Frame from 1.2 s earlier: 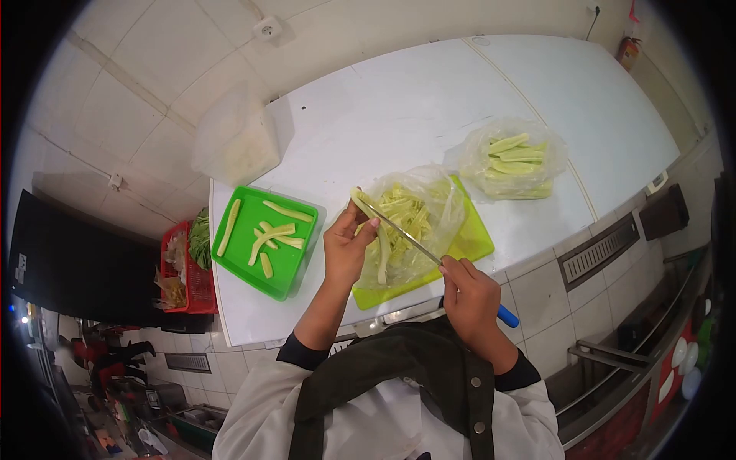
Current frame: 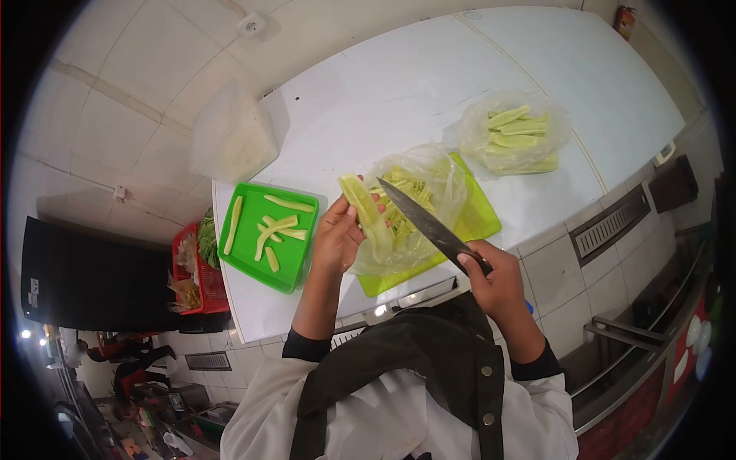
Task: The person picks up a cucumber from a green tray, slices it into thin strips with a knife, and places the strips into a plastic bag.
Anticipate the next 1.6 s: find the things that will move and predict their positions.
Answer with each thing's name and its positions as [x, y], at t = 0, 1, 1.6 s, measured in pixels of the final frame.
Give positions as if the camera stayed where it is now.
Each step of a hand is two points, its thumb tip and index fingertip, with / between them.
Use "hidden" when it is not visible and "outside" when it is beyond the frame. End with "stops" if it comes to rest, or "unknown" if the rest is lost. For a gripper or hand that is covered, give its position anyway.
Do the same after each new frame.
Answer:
large kitchen knife with blue handle: [443, 238] [429, 245] [421, 251]
left hand: [353, 206]/[359, 181] [363, 213]/[374, 189] [364, 206]/[370, 179]
right hand: [466, 256]/[467, 252] [443, 258]/[442, 257] [431, 263]/[428, 261]

